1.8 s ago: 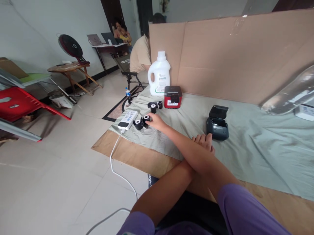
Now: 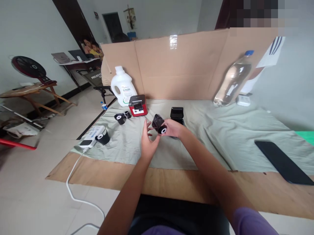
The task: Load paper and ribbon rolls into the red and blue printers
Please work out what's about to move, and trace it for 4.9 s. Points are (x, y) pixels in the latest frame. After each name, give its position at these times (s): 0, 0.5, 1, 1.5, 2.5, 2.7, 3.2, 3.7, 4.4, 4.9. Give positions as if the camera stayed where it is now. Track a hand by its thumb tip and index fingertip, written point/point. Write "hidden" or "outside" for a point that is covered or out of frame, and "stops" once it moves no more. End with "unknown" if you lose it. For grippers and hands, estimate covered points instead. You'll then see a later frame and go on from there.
dark blue portable printer: (177, 116) (177, 116) (177, 116) (177, 116) (177, 116) (177, 116) (177, 124) (178, 126) (176, 124) (177, 128)
black roll with loose tail: (160, 125) (156, 125) (163, 125) (168, 118) (176, 121) (175, 122) (177, 122) hidden hidden hidden
left hand: (159, 134)/(146, 119) (159, 132)/(150, 124) (159, 133)/(153, 127) (162, 134)/(155, 129) (173, 145)/(178, 137) (173, 145)/(179, 136) (173, 135)/(178, 132) (177, 112)/(178, 115) (175, 109)/(173, 113) (172, 119)/(173, 117)
right hand: (160, 125)/(158, 125) (156, 132)/(156, 125) (164, 123)/(163, 119) (171, 118)/(169, 115) (179, 118)/(175, 116) (179, 121)/(177, 119) (181, 111)/(180, 107) (183, 121)/(180, 116) (182, 122)/(180, 119) (182, 122)/(184, 122)

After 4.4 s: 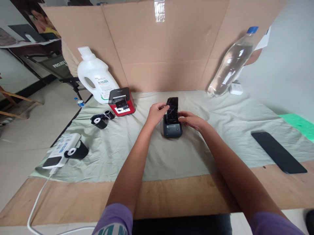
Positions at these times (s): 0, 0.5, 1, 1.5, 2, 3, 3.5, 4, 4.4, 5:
dark blue portable printer: (172, 127) (174, 131) (172, 128) (171, 125) (188, 117) (211, 100) stops
red and black printer: (122, 102) (122, 102) (122, 102) (122, 102) (122, 102) (122, 102) (122, 102) (121, 100) (150, 98) (172, 123)
left hand: (170, 106)/(167, 111) (167, 118)/(166, 115) (167, 120)/(165, 116) (165, 119)/(164, 118) (165, 121)/(165, 120) (168, 125)/(167, 122) (114, 104)/(115, 101) (112, 107)/(111, 102) (138, 102)/(139, 98) (162, 132)/(160, 125)
right hand: (178, 119)/(174, 115) (178, 119)/(179, 119) (179, 119)/(179, 119) (163, 133)/(179, 116) (183, 127)/(196, 109) (206, 106)/(217, 97) (170, 108)/(174, 97) (121, 110)/(127, 93) (150, 110)/(158, 91) (173, 138)/(182, 115)

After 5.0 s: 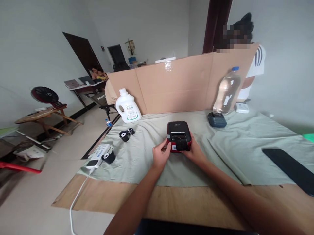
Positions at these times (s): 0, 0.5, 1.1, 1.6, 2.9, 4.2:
thick black roll with white core: hidden hidden (178, 138) (178, 138) (164, 135) (157, 135)
left hand: (170, 143)/(169, 138) (168, 141)/(169, 136) (166, 137)/(169, 140) (166, 139)/(169, 136) (155, 135)/(154, 128) (159, 139)/(155, 129)
right hand: (180, 149)/(186, 130) (180, 150)/(190, 130) (180, 149)/(191, 130) (185, 128)/(181, 128) (165, 132)/(163, 131) (158, 136)/(155, 133)

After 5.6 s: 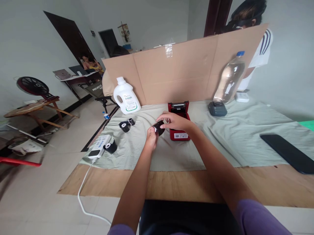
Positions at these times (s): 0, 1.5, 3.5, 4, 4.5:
thick black roll with white core: (159, 128) (121, 127) (116, 137) stops
small black ribbon roll: (132, 121) hidden (131, 119) (131, 112) (166, 110)
left hand: (152, 126)/(160, 123) (144, 124)/(154, 123) unknown
right hand: (162, 127)/(157, 123) (124, 127)/(121, 125) (131, 120)/(132, 120) (134, 112)/(133, 111) (166, 114)/(163, 116)

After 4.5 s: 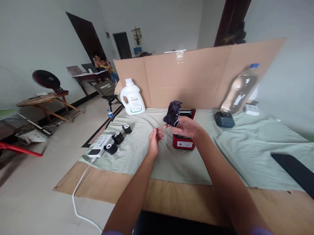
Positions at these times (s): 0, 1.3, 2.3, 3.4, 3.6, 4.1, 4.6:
small black ribbon roll: (173, 117) (184, 128) hidden hidden hidden hidden hidden
left hand: (156, 128)/(161, 130) (175, 133)/(176, 128) (183, 124)/(183, 126) (176, 127)/(176, 119) (176, 125)/(177, 119) (176, 129)/(176, 119) (177, 129)/(177, 118)
right hand: (172, 122)/(169, 124) (188, 120)/(189, 124) (196, 129)/(194, 120) (196, 129)/(193, 121) (197, 127)/(193, 121) (195, 130)/(192, 121) (195, 129)/(193, 121)

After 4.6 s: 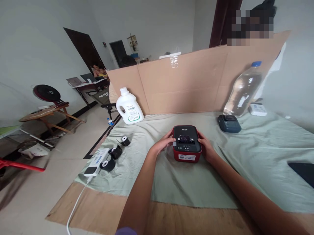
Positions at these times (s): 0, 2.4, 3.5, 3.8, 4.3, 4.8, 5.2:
dark blue portable printer: (229, 124) (229, 124) (213, 130) (198, 143) (191, 149) stops
red and black printer: (186, 144) (138, 124) stops
left hand: (177, 140)/(176, 127) (130, 122)/(132, 122) (191, 167)/(191, 158) (177, 169)/(170, 155) (183, 181)/(177, 165) (183, 148)/(183, 147) (183, 148)/(185, 147)
right hand: (197, 139)/(194, 129) (139, 130)/(141, 119) (208, 136)/(222, 131) (194, 151)/(207, 142) (185, 157)/(201, 148) stops

